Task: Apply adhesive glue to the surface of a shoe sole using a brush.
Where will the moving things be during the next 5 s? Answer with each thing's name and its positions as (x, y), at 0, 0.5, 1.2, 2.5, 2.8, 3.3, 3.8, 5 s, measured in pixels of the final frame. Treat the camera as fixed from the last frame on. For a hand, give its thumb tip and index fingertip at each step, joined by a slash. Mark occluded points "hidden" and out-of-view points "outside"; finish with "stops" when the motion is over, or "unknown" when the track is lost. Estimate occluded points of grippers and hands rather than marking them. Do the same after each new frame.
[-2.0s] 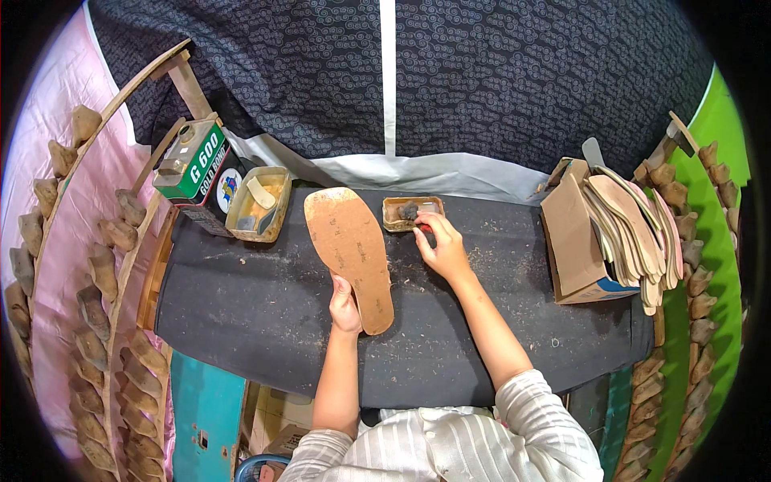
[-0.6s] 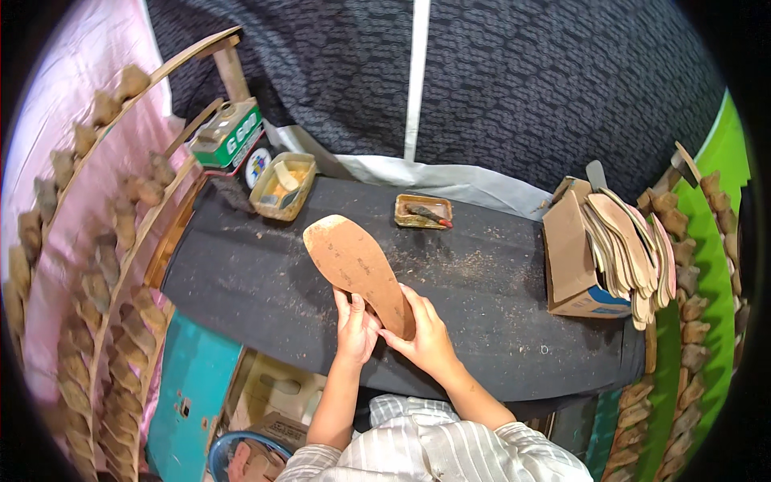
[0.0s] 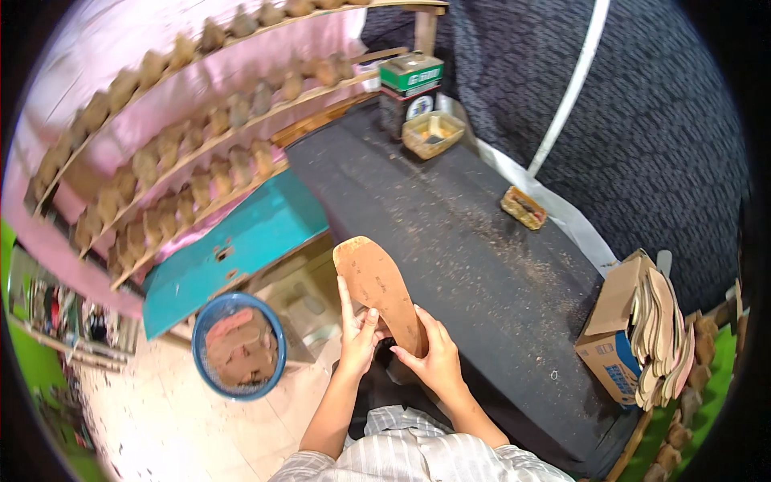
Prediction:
tan shoe sole with printed marks: (382, 290) (276, 354) (202, 359) (229, 353) (215, 351) (210, 354) (210, 354) hidden
left hand: (374, 309)/(339, 283) (282, 371)/(248, 353) (217, 377)/(195, 363) (240, 370)/(223, 353) (233, 369)/(222, 358) (237, 368)/(237, 366) (416, 391)/(415, 387) (579, 337)/(579, 333)
right hand: (395, 350)/(420, 308) (319, 400)/(322, 358) (229, 392)/(230, 365) (246, 372)/(242, 352) (238, 374)/(232, 360) (293, 369)/(295, 367) (478, 418)/(482, 424) (646, 332)/(666, 321)

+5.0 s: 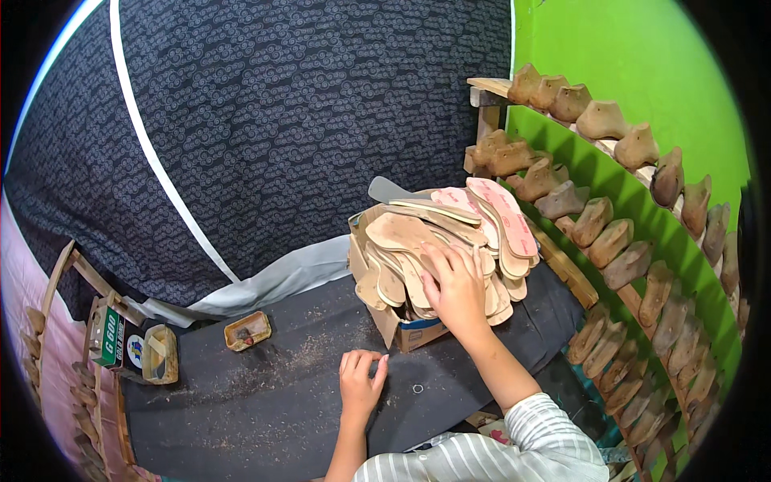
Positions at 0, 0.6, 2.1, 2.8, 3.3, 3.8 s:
tan square-toed shoe sole: (413, 239) (403, 253) (240, 398) stops
red-handled glue brush: hidden hidden (260, 331) (246, 336) (202, 391) (202, 393)
left hand: (385, 359)/(379, 359) (359, 397)/(354, 400) (214, 403)/(251, 388) (219, 411)/(252, 392) (218, 409)/(241, 386) (217, 411)/(245, 386)
right hand: (426, 277)/(428, 245) (428, 285)/(434, 249) (269, 340)/(264, 323) (263, 343)/(248, 334) (217, 402)/(202, 394) (216, 405)/(202, 397)

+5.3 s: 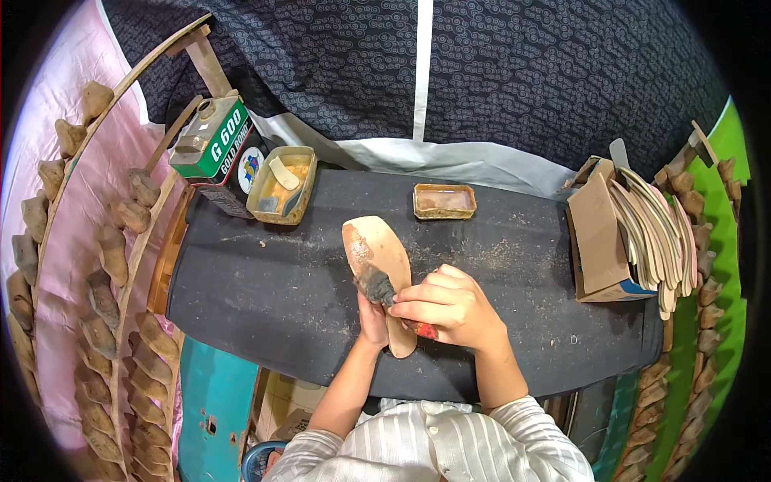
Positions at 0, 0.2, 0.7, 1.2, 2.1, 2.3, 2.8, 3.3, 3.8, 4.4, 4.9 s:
red-handled glue brush: (393, 301) (407, 306) (409, 308) (408, 289) (473, 213) (467, 214) (474, 210) (391, 259) (401, 262) (410, 259) (418, 261)
left hand: (354, 285)/(386, 265) (352, 281)/(381, 262) (347, 281)/(376, 260) (349, 282)/(389, 263) (355, 278)/(408, 273) (354, 279)/(405, 274) (356, 279)/(406, 272) (351, 281)/(389, 264) stops
right hand: (412, 321)/(400, 310) (425, 322)/(410, 311) (426, 323)/(411, 313) (417, 310)/(412, 294) (480, 227)/(476, 212) (475, 226)/(472, 211) (476, 223)/(475, 208) (405, 285)/(400, 269) (412, 288)/(411, 272) (416, 285)/(416, 268) (421, 283)/(422, 266)

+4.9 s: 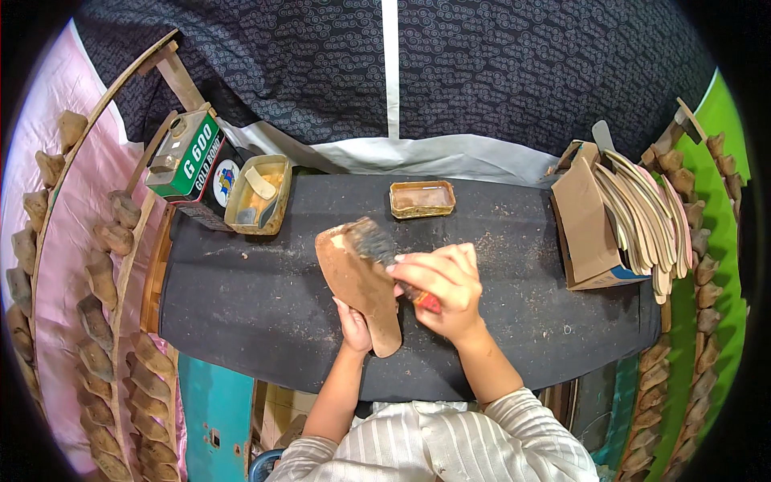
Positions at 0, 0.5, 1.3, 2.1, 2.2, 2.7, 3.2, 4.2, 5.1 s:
tan square-toed shoe sole: (363, 286) (362, 285) (359, 286) (363, 287) (364, 287) (355, 285) (356, 286) (359, 246) (353, 253)
red-handled glue brush: (393, 265) (402, 272) (401, 287) (389, 283) (380, 276) (393, 289) (397, 264) (404, 284) (418, 279)
left hand: (331, 299)/(366, 271) (328, 298)/(362, 269) (327, 299)/(358, 271) (330, 301)/(368, 280) (333, 298)/(367, 274) (321, 295)/(357, 270) (316, 294)/(367, 272) (325, 249)/(361, 226) (310, 260)/(353, 234)
right hand: (399, 287)/(397, 271) (405, 290)/(404, 274) (403, 303)/(400, 287) (390, 309)/(387, 290) (390, 307)/(386, 288) (393, 306)/(392, 286) (402, 294)/(402, 275) (409, 305)/(402, 288) (422, 299)/(418, 281)

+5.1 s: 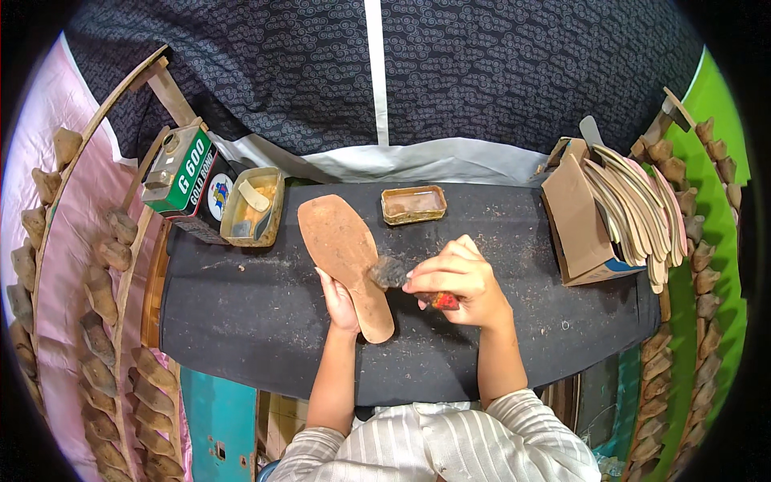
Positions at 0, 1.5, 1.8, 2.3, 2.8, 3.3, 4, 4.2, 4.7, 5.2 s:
tan square-toed shoe sole: (347, 261) (346, 257) (346, 257) (333, 257) (313, 259) (304, 263) (313, 259) stops
red-handled glue brush: (411, 283) (441, 212) (447, 205) (374, 287) (367, 319) (376, 328) (436, 211) (439, 211) (439, 211) (416, 247)
left hand: (305, 270)/(346, 242) (313, 267)/(360, 248) (314, 267)/(361, 249) (299, 269)/(336, 245) (284, 273)/(322, 244) (275, 276)/(310, 244) (282, 272)/(320, 243) (286, 271)/(326, 243) (289, 270)/(327, 244) (283, 272)/(320, 243)
right hand: (416, 303)/(410, 286) (447, 223)/(441, 209) (453, 219)/(447, 204) (384, 302)/(379, 284) (388, 322)/(370, 322) (398, 331)/(380, 330) (444, 227)/(437, 210) (446, 223)/(440, 207) (449, 223)/(440, 207) (433, 262)/(418, 252)

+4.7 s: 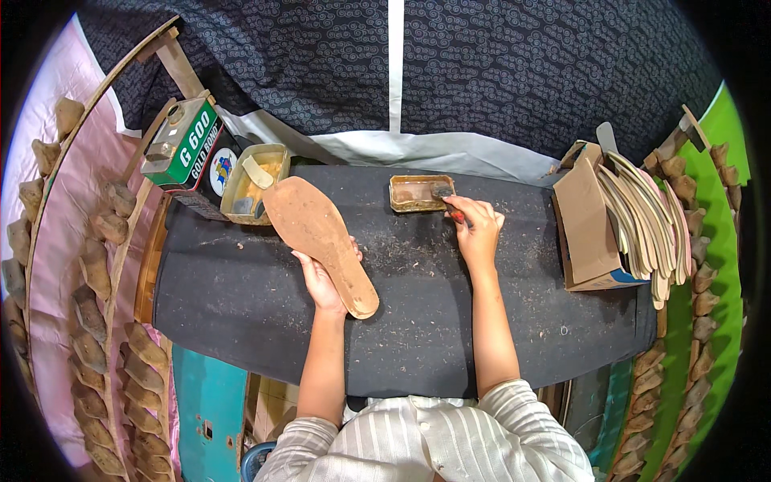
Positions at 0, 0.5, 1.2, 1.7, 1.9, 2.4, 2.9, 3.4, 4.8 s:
tan square-toed shoe sole: (322, 242) (316, 242) (302, 247) (298, 247) (300, 245) (300, 246) (300, 247) (297, 248) (336, 243)
red-handled glue brush: (448, 202) (424, 238) (374, 318) (386, 303) (380, 309) (392, 315) (395, 311) (396, 313) (450, 205)
left hand: (290, 251)/(331, 227) (283, 254)/(323, 226) (268, 259)/(306, 228) (265, 260)/(302, 229) (266, 259)/(304, 228) (267, 259)/(304, 228) (266, 261)/(302, 229) (264, 263)/(296, 229) (300, 248)/(346, 230)
right hand: (457, 216)/(450, 198) (440, 254)/(427, 244) (396, 327)/(375, 327) (407, 315)/(385, 313) (404, 318)/(383, 315) (413, 323)/(392, 320) (411, 327)/(392, 321) (412, 329)/(394, 325) (459, 220)/(452, 204)

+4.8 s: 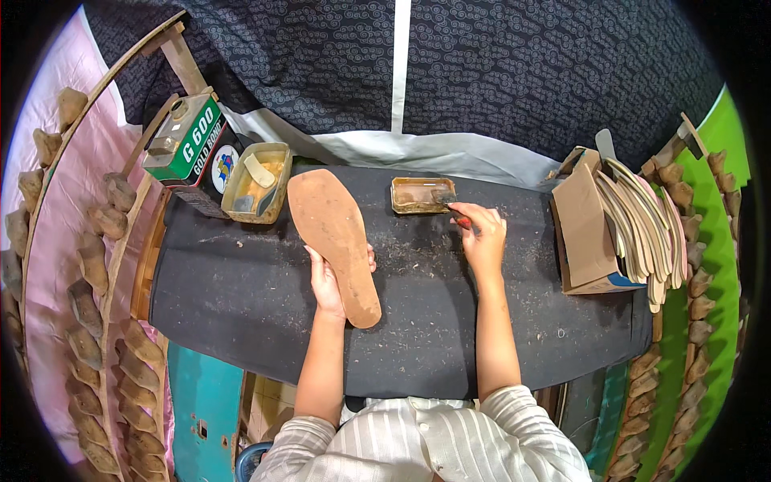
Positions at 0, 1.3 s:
tan square-toed shoe sole: (337, 242) (307, 244)
red-handled glue brush: (451, 207) (373, 296)
left hand: (301, 247)/(348, 230) (276, 255)/(315, 228)
right hand: (459, 222)/(453, 206) (395, 304)/(379, 300)

